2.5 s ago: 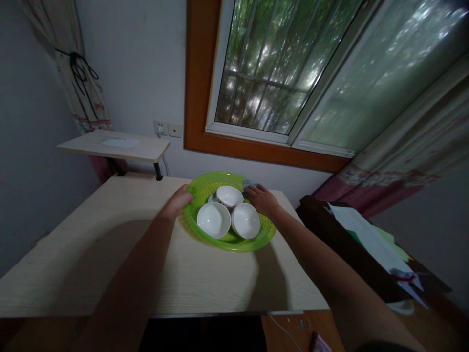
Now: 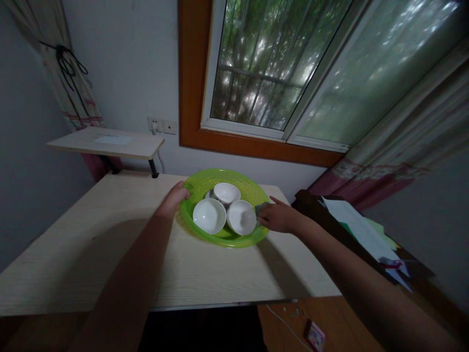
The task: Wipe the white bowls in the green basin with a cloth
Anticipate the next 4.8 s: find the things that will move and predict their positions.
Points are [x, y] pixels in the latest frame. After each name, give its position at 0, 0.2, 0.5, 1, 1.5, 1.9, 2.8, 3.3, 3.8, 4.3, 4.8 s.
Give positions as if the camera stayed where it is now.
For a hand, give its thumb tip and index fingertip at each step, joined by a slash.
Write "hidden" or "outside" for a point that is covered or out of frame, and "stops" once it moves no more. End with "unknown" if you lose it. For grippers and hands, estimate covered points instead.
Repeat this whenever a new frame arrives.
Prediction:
small grey cloth: [261, 211] [261, 209] [256, 193] [262, 214] [256, 227] [252, 211] [245, 187] [250, 228] [248, 212] [246, 204] [248, 221]
right hand: [261, 218]/[265, 224] [261, 214]/[260, 218] [254, 204]/[250, 202] [257, 225]/[259, 228] [251, 234]/[254, 240] [238, 240]/[248, 250] [247, 200]/[243, 200] [249, 224]/[255, 234] [250, 223]/[250, 224] [249, 220]/[244, 217] [253, 228]/[250, 230]

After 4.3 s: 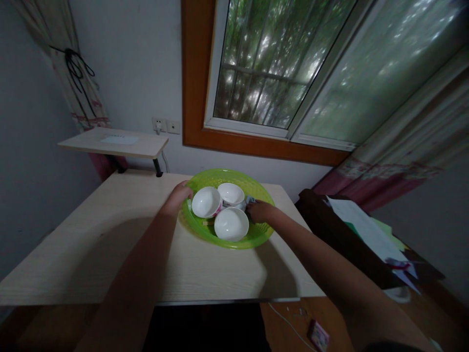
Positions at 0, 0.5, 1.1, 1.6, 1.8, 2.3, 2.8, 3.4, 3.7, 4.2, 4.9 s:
small grey cloth: [249, 203] [251, 220] [246, 188] [259, 201] [265, 207] [251, 185] [262, 191] [270, 202] [266, 192] [272, 204] [270, 198]
right hand: [252, 219]/[247, 216] [256, 227]/[253, 229] [248, 200]/[241, 198] unknown

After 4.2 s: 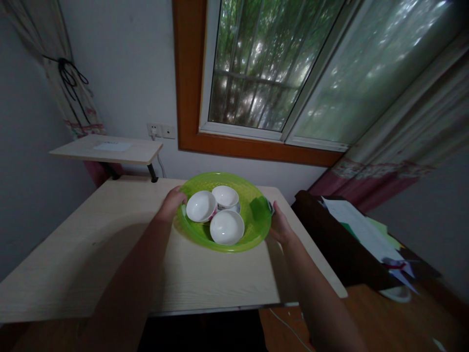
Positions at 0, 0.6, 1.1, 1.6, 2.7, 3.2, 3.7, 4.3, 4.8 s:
green plastic basin: [223, 212] [220, 212] [220, 212] [221, 212] [220, 212] [220, 212] [220, 210] [205, 205] [201, 204]
small grey cloth: [267, 207] [265, 201] hidden hidden hidden hidden [267, 219] [252, 209] [247, 217]
right hand: [272, 200]/[248, 203] [269, 192]/[242, 200] [266, 193]/[244, 204] [270, 202]/[253, 204] [271, 203]/[253, 200] [269, 200]/[252, 200] [275, 212]/[262, 207] [257, 199]/[244, 197] [253, 207]/[244, 205]

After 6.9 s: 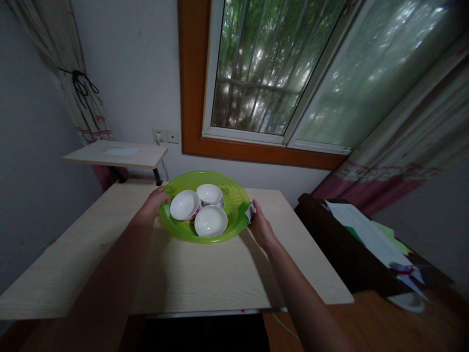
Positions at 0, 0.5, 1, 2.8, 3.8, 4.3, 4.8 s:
right hand: [253, 204]/[245, 201] [249, 195]/[242, 195] [256, 196]/[242, 197] [260, 190]/[247, 188] [255, 202]/[246, 203] [250, 201]/[236, 203] [256, 210]/[253, 208]

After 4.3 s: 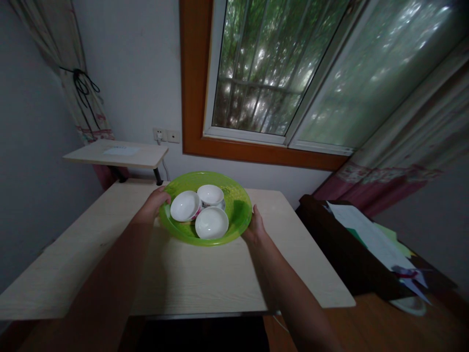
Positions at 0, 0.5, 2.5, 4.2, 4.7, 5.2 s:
small grey cloth: [251, 216] [255, 219] [246, 210] [248, 207] stops
right hand: [251, 202]/[237, 204] [257, 211]/[253, 209] [243, 211]/[240, 214] [245, 209]/[244, 213] [245, 213]/[247, 220] [245, 214]/[245, 221]

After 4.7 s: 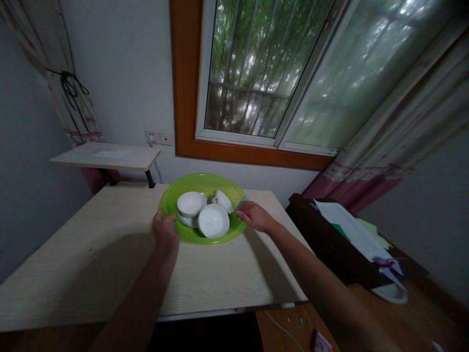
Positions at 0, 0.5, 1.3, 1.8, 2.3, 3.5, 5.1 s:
small grey cloth: [240, 206] [241, 205] [243, 207] [236, 196] [243, 208] [242, 202] [242, 207]
left hand: [176, 218]/[171, 207] [172, 204]/[165, 193] unknown
right hand: [236, 213]/[239, 219] [236, 213]/[237, 220] [240, 215]/[241, 223] [237, 208]/[238, 209] [241, 220]/[242, 224] [244, 207]/[243, 208] [240, 213]/[239, 214]

